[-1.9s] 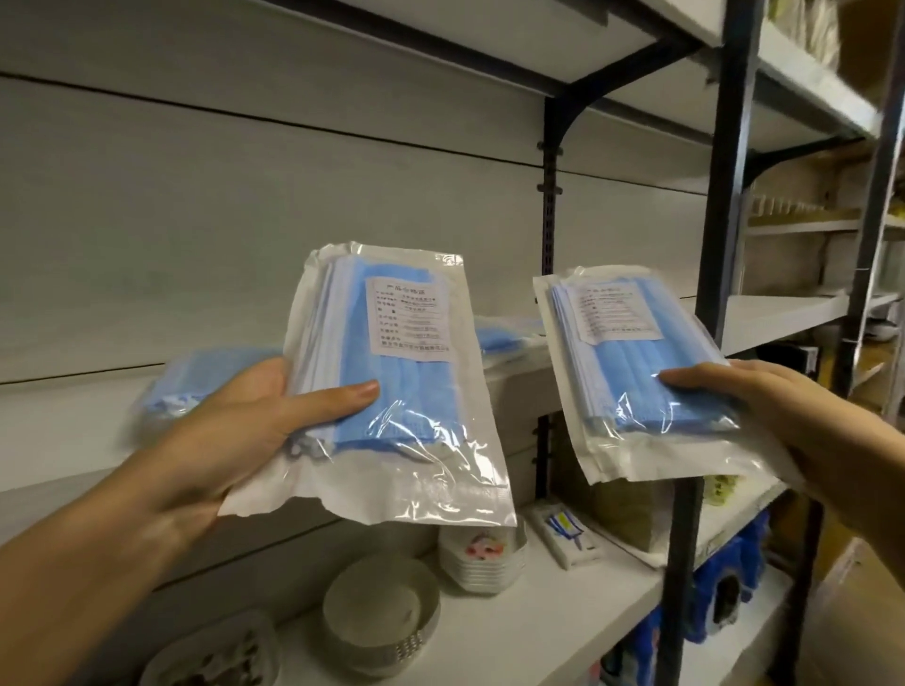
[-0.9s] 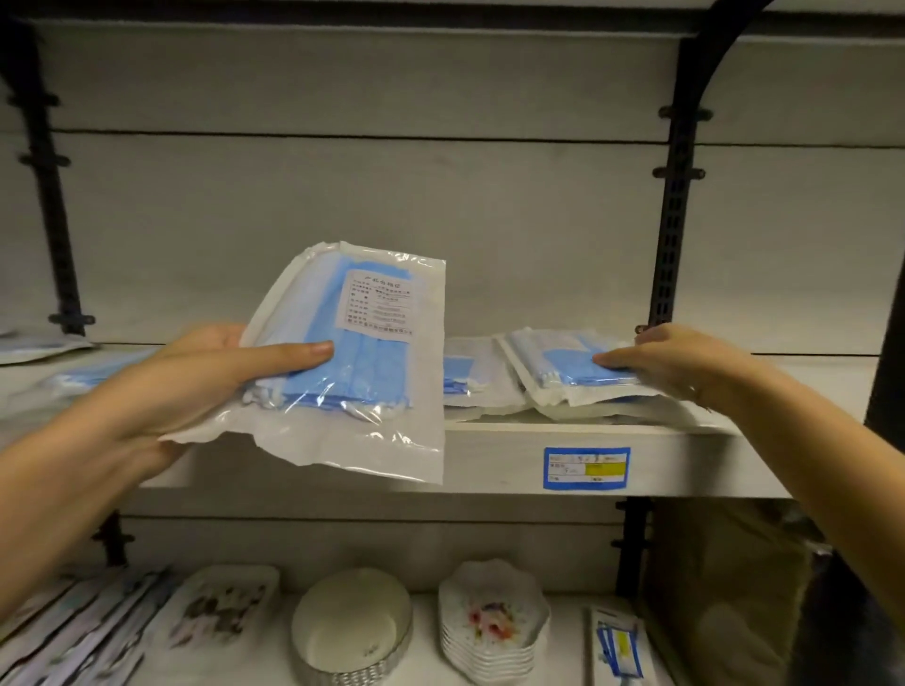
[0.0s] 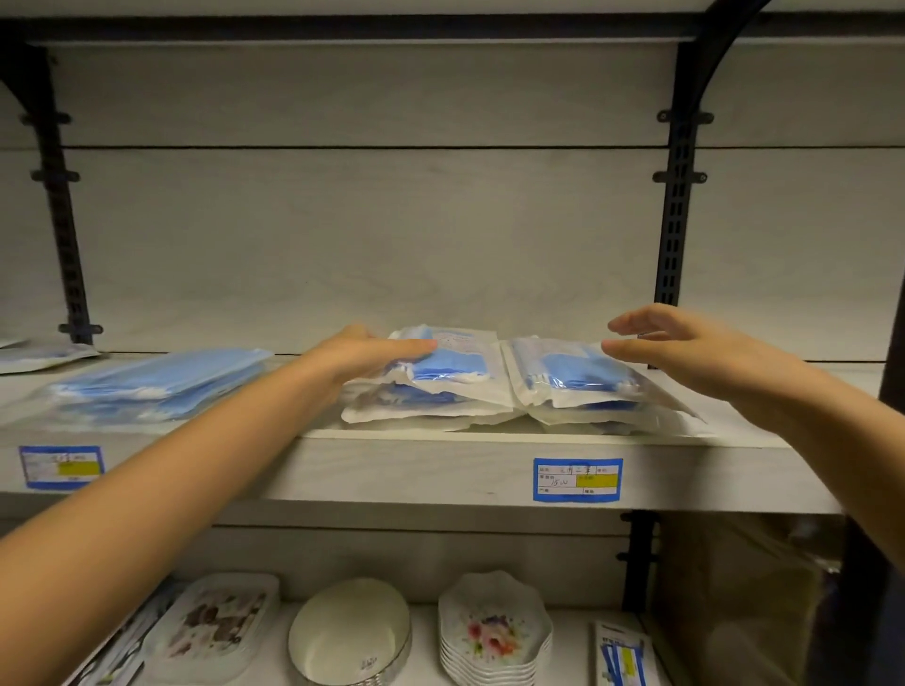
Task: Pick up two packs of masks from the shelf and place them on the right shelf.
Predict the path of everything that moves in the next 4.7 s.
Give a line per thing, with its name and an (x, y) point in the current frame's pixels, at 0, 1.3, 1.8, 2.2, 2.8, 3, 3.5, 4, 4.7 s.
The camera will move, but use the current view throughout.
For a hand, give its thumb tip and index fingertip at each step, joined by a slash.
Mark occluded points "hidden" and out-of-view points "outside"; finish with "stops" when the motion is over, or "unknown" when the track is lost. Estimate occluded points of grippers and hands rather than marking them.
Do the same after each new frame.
left hand: (435, 340)/(401, 356) outside outside outside outside outside outside outside outside
right hand: (597, 341)/(596, 320) outside outside outside outside outside outside outside outside

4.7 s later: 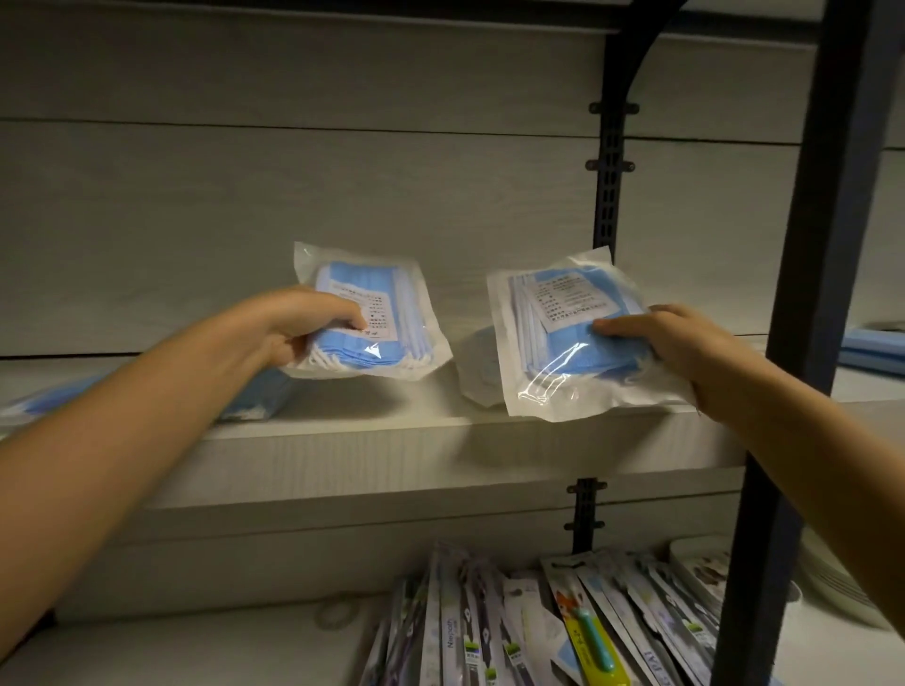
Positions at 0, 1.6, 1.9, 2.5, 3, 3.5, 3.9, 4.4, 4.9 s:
white-edged mask pack: (573, 332) outside outside outside outside outside stops
white-edged mask pack: (368, 317) outside outside outside outside outside outside (882, 322) (867, 316)
left hand: (363, 331)/(368, 326) outside outside outside outside outside outside outside outside
right hand: (586, 329)/(597, 331) outside outside outside outside outside outside outside outside

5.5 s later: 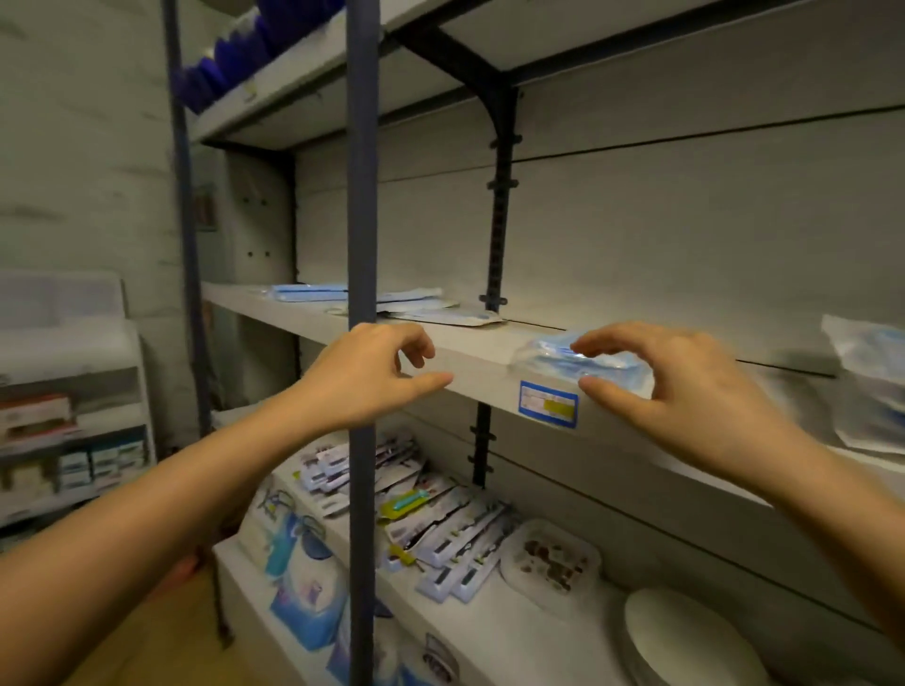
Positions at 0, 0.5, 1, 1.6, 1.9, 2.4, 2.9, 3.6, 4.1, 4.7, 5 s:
white-edged mask pack: hidden hidden hidden hidden hidden (260, 282) (270, 286) (287, 284) (254, 261) (234, 293) (214, 308)
clear blue mask pack: (311, 289) (311, 289) (311, 289) (311, 289) (311, 289) (311, 289) (307, 293) (313, 286) (286, 280) (237, 315) (219, 334)
left hand: (458, 369)/(443, 349) (252, 346)/(252, 330) (228, 322)/(231, 311) (246, 292)/(249, 287) (248, 281)/(251, 281) (254, 277)/(257, 280) (261, 275)/(260, 281) (278, 288)/(287, 287) (244, 264)/(255, 265) (209, 293)/(244, 289) (186, 310)/(224, 301)
right hand: (576, 372)/(562, 333) (299, 343)/(305, 315) (260, 317)/(264, 301) (281, 293)/(287, 287) (280, 289)/(288, 286) (270, 264)/(296, 287) (291, 282)/(292, 280) (294, 272)/(312, 277) (268, 267)/(284, 271) (213, 297)/(245, 298) (200, 316)/(219, 317)

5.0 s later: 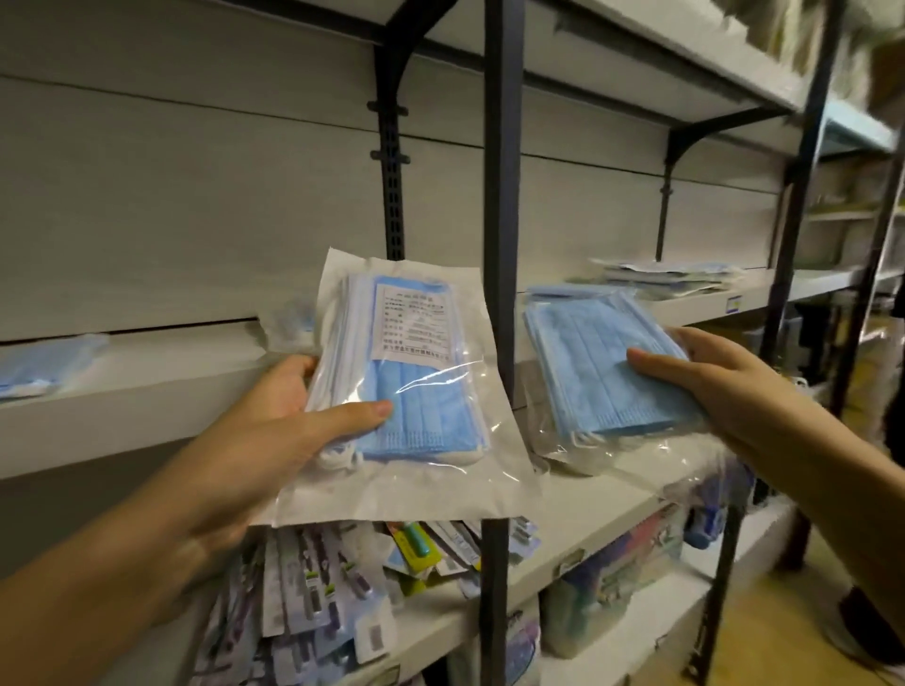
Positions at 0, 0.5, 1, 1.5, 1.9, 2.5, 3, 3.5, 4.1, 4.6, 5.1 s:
white-edged mask pack: (403, 385) (625, 369) (621, 308) (639, 288) (652, 274) (670, 254) (692, 252) (705, 248) (689, 256) (745, 249) hidden
clear blue mask pack: (611, 368) (752, 351) (711, 307) (639, 270) (585, 280) stops
left hand: (394, 416)/(380, 366) (634, 383)/(587, 360) (638, 324)/(597, 308) unknown
right hand: (623, 348)/(622, 341) (782, 330)/(768, 328) (732, 289)/(726, 280) (656, 255)/(649, 253) (601, 263)/(596, 273) (648, 252)/(633, 246) (731, 248)/(719, 239) (748, 255)/(746, 248) (741, 257)/(735, 249) (754, 259)/(735, 255) (717, 295)/(703, 286)

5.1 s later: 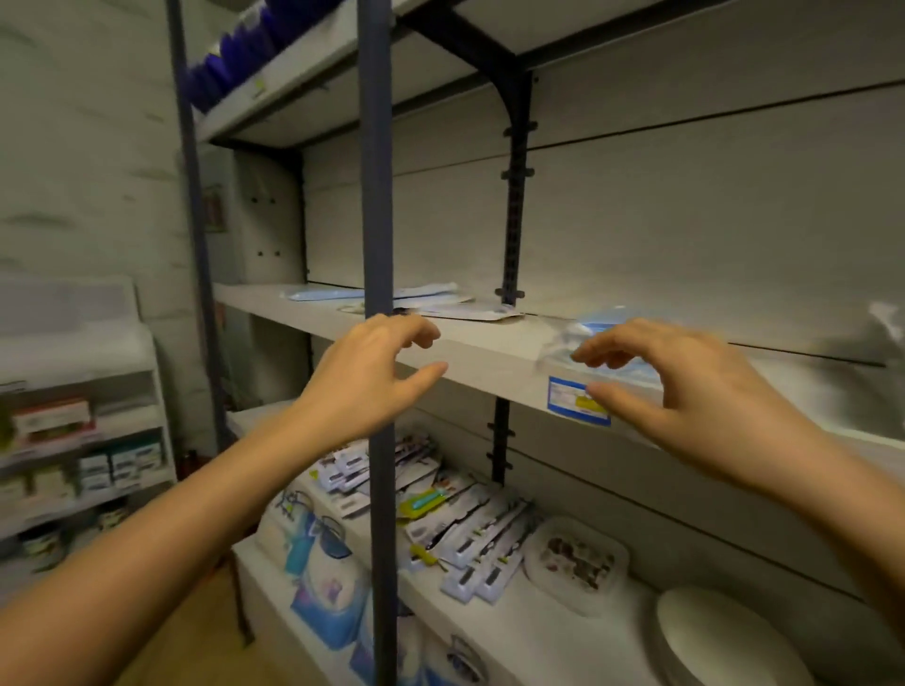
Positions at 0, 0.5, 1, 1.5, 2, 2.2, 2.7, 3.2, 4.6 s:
clear blue mask pack: (322, 294) (322, 294) (322, 294) (322, 294) (319, 293) (323, 295) (320, 292) (318, 273) (257, 340)
white-edged mask pack: (421, 294) (421, 294) (421, 294) (421, 294) (421, 294) (421, 294) (418, 304) (384, 286) (335, 442)
left hand: (452, 359)/(446, 327) (271, 341)/(278, 319) (253, 327)/(261, 308) (272, 293)/(277, 283) (302, 283)/(305, 282) (310, 290)/(314, 295) (302, 292)/(313, 296) (298, 274)/(312, 280) (154, 336)/(278, 334)
right hand: (581, 382)/(560, 352) (323, 350)/(324, 324) (276, 323)/(275, 303) (290, 306)/(290, 293) (333, 269)/(350, 264) (361, 274)/(391, 286) (372, 289)/(407, 291) (338, 276)/(355, 279) (239, 400)/(270, 411)

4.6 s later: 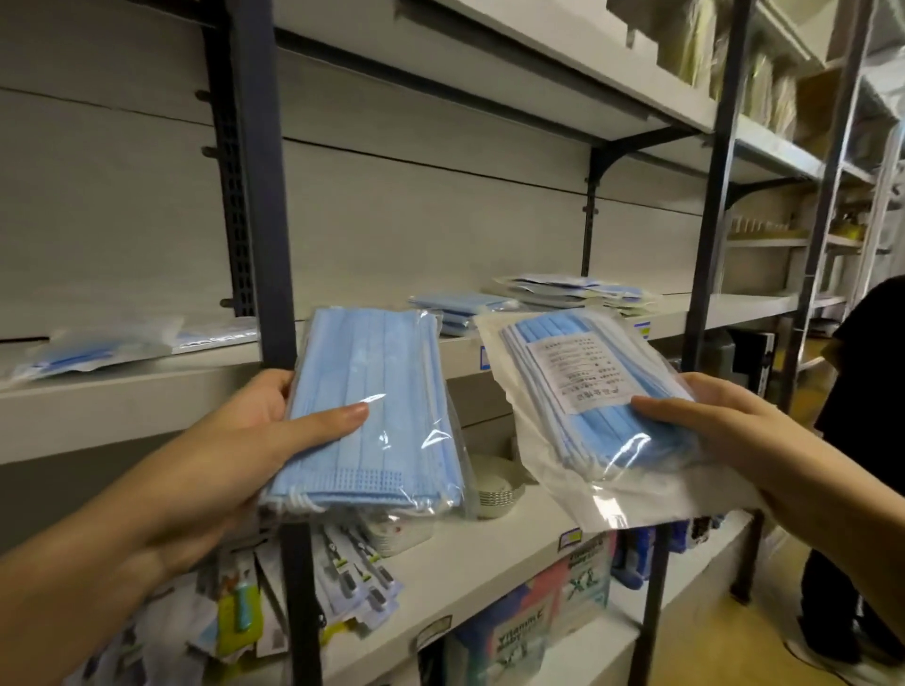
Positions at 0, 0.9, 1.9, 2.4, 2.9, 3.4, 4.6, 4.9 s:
clear blue mask pack: (371, 410) (477, 274) (486, 290) (494, 291) stops
white-edged mask pack: (601, 403) (618, 317) (587, 298) (597, 282) (648, 260) (607, 280) (667, 274) hidden
left hand: (355, 476)/(356, 395) (469, 271)/(461, 272) (478, 279)/(445, 287) (528, 253)/(510, 241) (615, 273)/(574, 269) (616, 277)/(574, 271) (599, 302)/(564, 301) (573, 324)/(543, 309)
right hand: (616, 399)/(625, 391) (635, 314)/(630, 311) (607, 292)/(593, 290) (617, 277)/(607, 276) (663, 258)/(655, 264) (614, 272)/(610, 278) (634, 300)/(614, 290) (607, 316)/(586, 301)

